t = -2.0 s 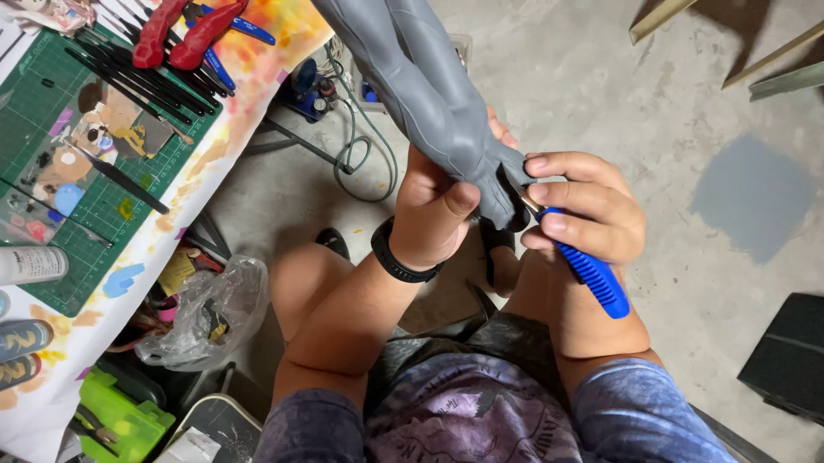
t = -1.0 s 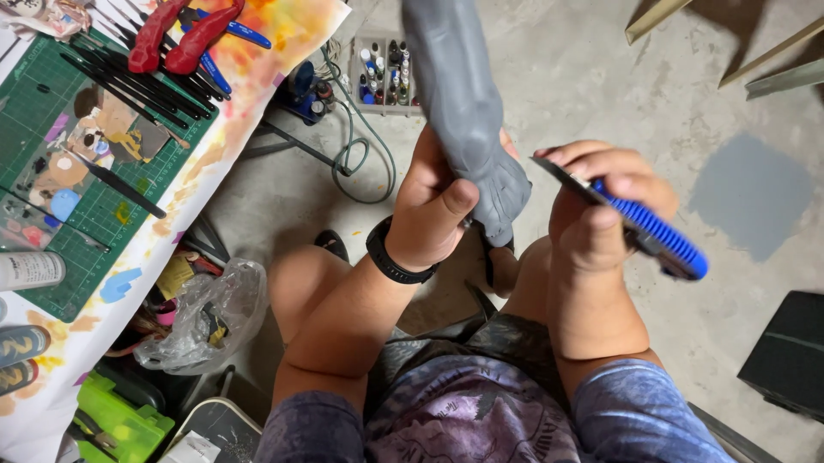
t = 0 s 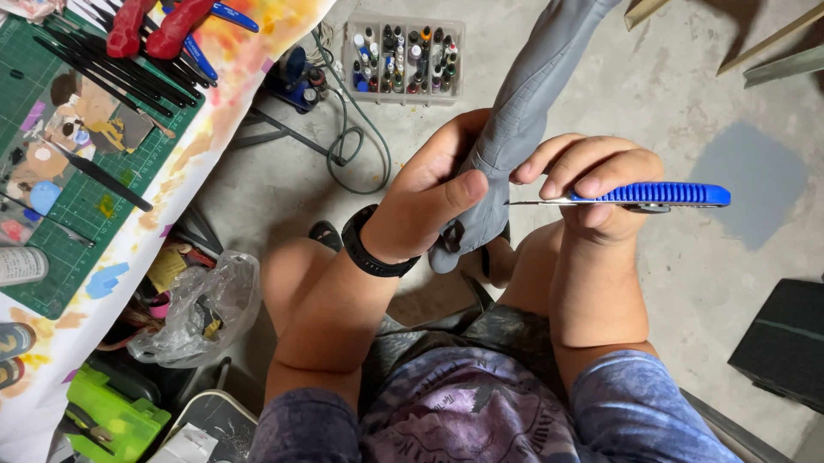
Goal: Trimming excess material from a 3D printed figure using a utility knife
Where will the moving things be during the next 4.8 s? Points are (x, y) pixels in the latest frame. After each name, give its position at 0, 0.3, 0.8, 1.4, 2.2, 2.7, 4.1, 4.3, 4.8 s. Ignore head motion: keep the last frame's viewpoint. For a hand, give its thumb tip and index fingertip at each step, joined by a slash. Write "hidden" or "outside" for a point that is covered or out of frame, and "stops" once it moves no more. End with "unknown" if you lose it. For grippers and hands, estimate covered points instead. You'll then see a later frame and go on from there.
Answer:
gray 3D printed figure: (519, 113) (521, 114) (519, 115) (515, 113) (507, 100) (514, 107) (498, 103) stops
blue utility knife: (631, 197) (629, 195) (625, 192) (639, 185) (650, 274) (649, 274) (605, 168) stops
left hand: (478, 178)/(509, 124) (478, 182)/(512, 131) (476, 182)/(513, 133) (466, 172)/(509, 134) (472, 163)/(500, 110) (479, 165)/(506, 114) (467, 169)/(493, 100) (470, 168)/(498, 102) (470, 170)/(504, 113)
right hand: (592, 218)/(579, 193) (590, 216)/(577, 191) (594, 211)/(579, 184) (622, 195)/(604, 168) (563, 270)/(544, 258) (561, 265)/(544, 254) (600, 161)/(566, 148) (599, 158)/(567, 145) (601, 153)/(567, 147)

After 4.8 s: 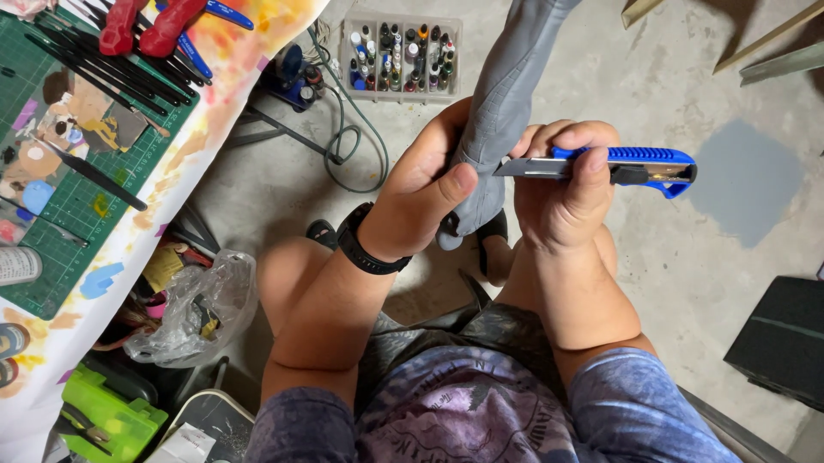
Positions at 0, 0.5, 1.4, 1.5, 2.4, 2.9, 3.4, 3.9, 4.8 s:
left hand: (467, 172)/(500, 114) (464, 171)/(503, 115) (466, 173)/(497, 108) (466, 171)/(498, 108) (468, 168)/(493, 104) (468, 167)/(497, 105) (466, 168)/(497, 107) (469, 169)/(497, 107) (470, 166)/(494, 98)
right hand: (597, 154)/(563, 148) (594, 157)/(561, 148) (583, 164)/(552, 159) (581, 166)/(551, 159) (584, 158)/(555, 152) (584, 159)/(555, 150) (579, 157)/(551, 154) (580, 160)/(552, 156) (577, 152)/(554, 153)

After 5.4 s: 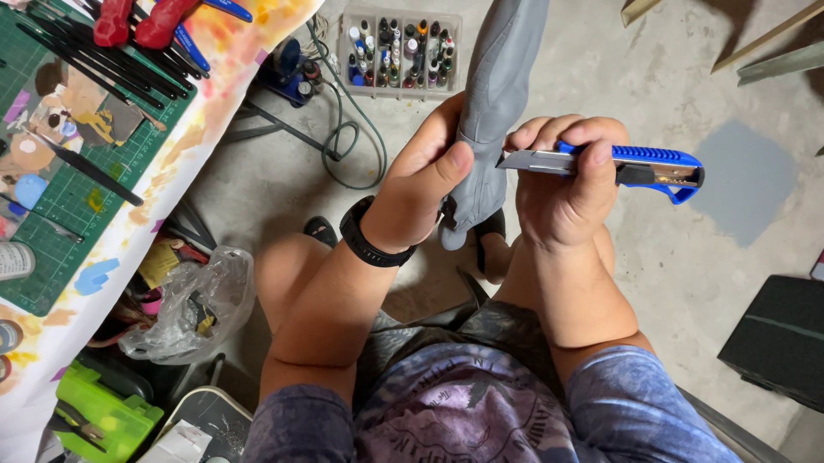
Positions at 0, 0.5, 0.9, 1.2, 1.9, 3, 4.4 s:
gray 3D printed figure: (496, 93) (501, 95) (502, 99) (500, 99) (491, 111) (459, 107) (485, 104)
blue utility knife: (610, 166) (611, 166) (615, 159) (613, 156) (670, 137) (554, 288) (547, 288)
left hand: (466, 149)/(492, 95) (471, 155)/(496, 97) (473, 154)/(493, 94) (470, 154)/(495, 94) (457, 183)/(503, 128) (447, 194)/(485, 134) (449, 177)/(488, 115)
right hand: (602, 147)/(570, 141) (595, 147)/(565, 144) (592, 147)/(565, 145) (584, 149)/(557, 151) (706, 130)/(645, 104) (520, 266)/(539, 254) (511, 253)/(516, 255)

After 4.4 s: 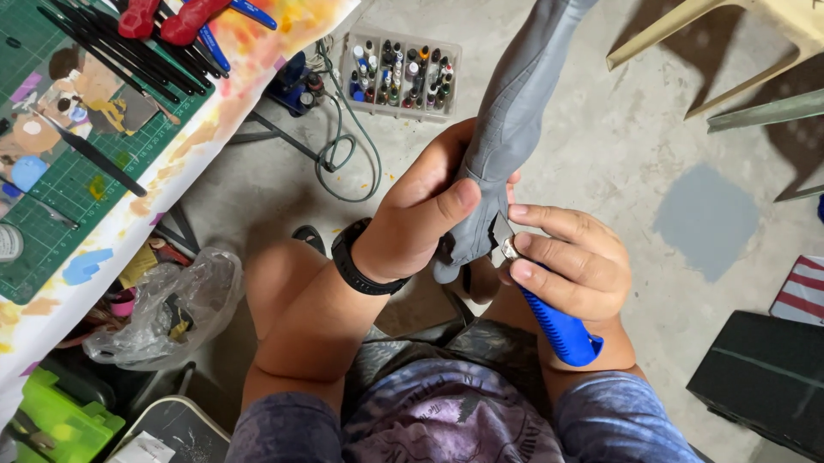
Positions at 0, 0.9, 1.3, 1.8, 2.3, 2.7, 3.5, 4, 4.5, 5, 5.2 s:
gray 3D printed figure: (506, 126) (509, 126) (513, 126) (515, 127) (514, 126) (514, 126) (516, 129) (501, 127) (527, 137) (534, 140) (514, 139)
blue utility knife: (548, 302) (547, 298) (547, 296) (546, 293) (542, 293) (542, 294) (540, 294) (646, 272) (556, 296) (562, 294) (602, 298)
left hand: (471, 190)/(504, 137) (475, 187)/(507, 138) (477, 190)/(509, 142) (480, 191)/(511, 143) (478, 188)/(508, 140) (481, 190)/(512, 143) (477, 192)/(511, 145) (462, 179)/(512, 146) (482, 191)/(525, 156) (487, 188)/(530, 163) (476, 185)/(524, 158)
right hand: (515, 268)/(521, 270) (518, 260)/(518, 266) (518, 260)/(516, 264) (521, 258)/(516, 260) (517, 252)/(515, 259) (516, 254)/(515, 258) (522, 259)/(520, 260) (632, 270)/(653, 237) (541, 297)/(568, 281) (551, 288)/(580, 271) (593, 297)/(641, 276)

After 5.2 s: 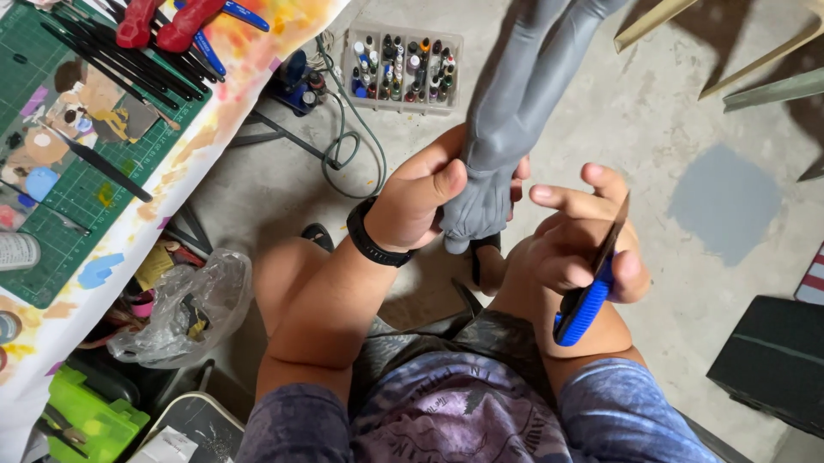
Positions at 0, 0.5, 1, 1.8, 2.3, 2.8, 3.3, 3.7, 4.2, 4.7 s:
gray 3D printed figure: (502, 126) (499, 127) (497, 123) (499, 119) (509, 122) (477, 112) (454, 133) (439, 139) (426, 133) (422, 130)
blue utility knife: (595, 283) (541, 279) (573, 284) (563, 272) (546, 274) (593, 272) (614, 267) (582, 284) (619, 272) (663, 244)
left hand: (464, 174)/(515, 145) (460, 163)/(498, 126) (463, 154)/(503, 130) (461, 162)/(488, 111) (464, 167)/(493, 115) (454, 147)/(487, 103) (461, 188)/(479, 85) (467, 190)/(479, 105) (485, 175)/(464, 89) (486, 155)/(466, 94)
right hand: (587, 283)/(633, 259) (510, 278)/(548, 269) (552, 275)/(605, 257) (542, 272)/(589, 247) (523, 271)/(558, 249) (571, 259)/(585, 217) (581, 247)/(602, 220) (548, 260)/(565, 240) (595, 247)/(617, 238) (603, 200)/(621, 178)

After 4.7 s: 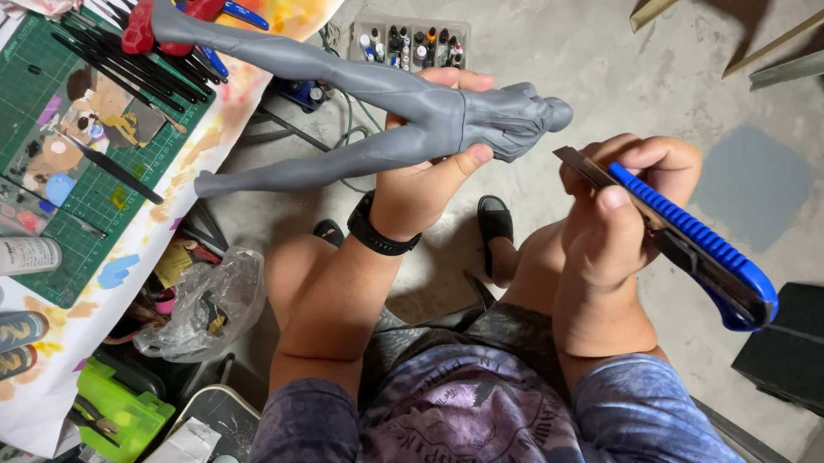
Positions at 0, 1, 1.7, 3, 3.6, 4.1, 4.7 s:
gray 3D printed figure: (422, 122) (418, 115) (433, 145) (440, 148) (432, 145) (437, 146) (441, 157)
blue utility knife: (676, 234) (663, 168) (646, 161) (644, 146) (643, 151) (632, 143) (630, 145)
left hand: (488, 146)/(466, 83) (478, 139)/(460, 75) (509, 168)/(484, 107) (509, 171)/(486, 111) (504, 167)/(477, 104) (508, 165)/(476, 106) (508, 167)/(457, 117)
right hand: (611, 189)/(631, 165) (631, 161)/(671, 142) (628, 164)/(642, 139) (620, 145)/(627, 125) (623, 156)/(633, 130) (612, 140)/(615, 124) (622, 139)/(612, 133)

